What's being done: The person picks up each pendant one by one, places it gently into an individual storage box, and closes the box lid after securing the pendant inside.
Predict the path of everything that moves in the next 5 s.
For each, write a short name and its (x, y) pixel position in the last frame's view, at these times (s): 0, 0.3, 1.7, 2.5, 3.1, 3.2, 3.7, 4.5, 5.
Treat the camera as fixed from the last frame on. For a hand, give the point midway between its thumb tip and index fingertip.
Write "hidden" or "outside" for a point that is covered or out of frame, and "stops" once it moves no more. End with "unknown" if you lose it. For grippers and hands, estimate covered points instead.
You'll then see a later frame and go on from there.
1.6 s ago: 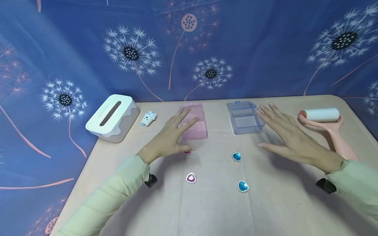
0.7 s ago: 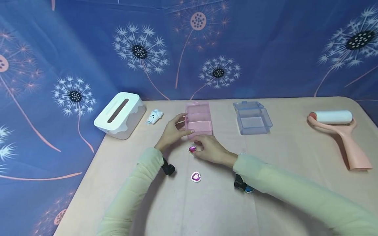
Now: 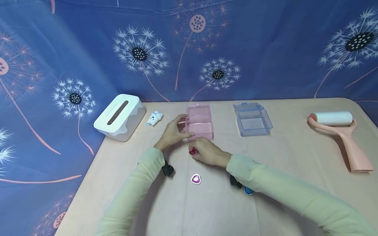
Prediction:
pink heart pendant: (193, 151) (195, 151) (193, 128) (193, 129) stops
pink heart pendant: (196, 179) (196, 179) (196, 179) (196, 179) (196, 179) (196, 179) (196, 179) (197, 182) (204, 175)
right hand: (196, 157) (198, 155) (195, 129) (197, 131) (200, 128) (200, 130) (197, 181) (201, 186) (207, 181)

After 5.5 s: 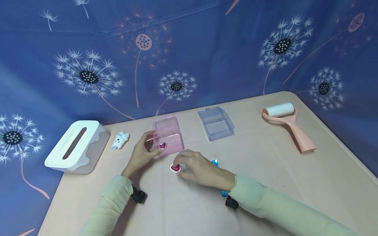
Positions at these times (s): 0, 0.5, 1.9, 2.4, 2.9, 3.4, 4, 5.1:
pink heart pendant: (175, 168) (169, 140) (171, 141) stops
blue heart pendant: (215, 163) (215, 163) (215, 163) (215, 163) (215, 163) (215, 163) (215, 163) (223, 133)
left hand: (161, 142) (162, 142) (161, 141) (162, 141) (159, 134) (206, 124) (217, 122) (216, 123)
right hand: (179, 171) (173, 142) (176, 141) (175, 141) (186, 142) (215, 161) (217, 165) (226, 135)

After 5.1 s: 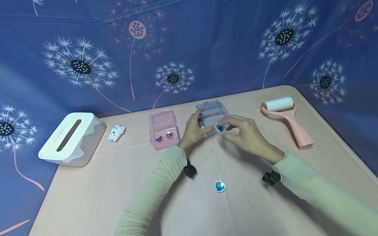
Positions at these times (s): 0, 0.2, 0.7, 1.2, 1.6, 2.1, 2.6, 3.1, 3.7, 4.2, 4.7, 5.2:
blue heart pendant: (220, 128) (218, 116) (210, 112) (209, 120) (208, 122) stops
blue heart pendant: (220, 186) (220, 186) (220, 186) (220, 186) (220, 186) (220, 186) (220, 186) (220, 186) (221, 188) (221, 183) (222, 121) (215, 111)
right hand: (223, 130) (221, 118) (214, 114) (212, 121) (212, 123) (211, 125) (214, 118) (229, 134) (223, 191) (221, 184) (224, 122) (218, 112)

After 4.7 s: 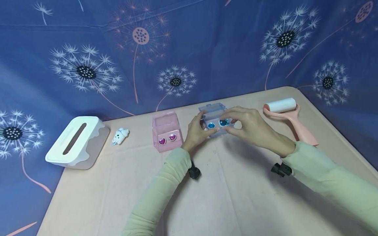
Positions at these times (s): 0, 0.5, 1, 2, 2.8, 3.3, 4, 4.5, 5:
blue heart pendant: (224, 123) (218, 113) (218, 119) (221, 125) stops
left hand: (217, 120) (216, 119) (216, 120) (216, 120) (216, 123) (216, 123) (215, 120) (216, 120) (175, 121)
right hand: (226, 124) (220, 114) (220, 121) (221, 117) (230, 102) (231, 100) (228, 119) (228, 119) (211, 109)

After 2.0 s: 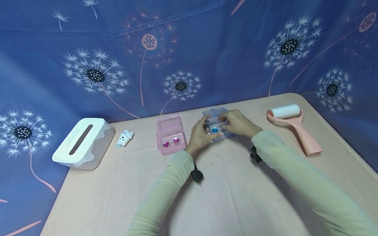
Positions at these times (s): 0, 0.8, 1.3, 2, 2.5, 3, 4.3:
left hand: (220, 124) (220, 127) (220, 127) (219, 124) (219, 123) (179, 124) (168, 137)
right hand: (225, 122) (234, 106) (235, 104) (232, 123) (231, 123) (215, 113) (179, 116)

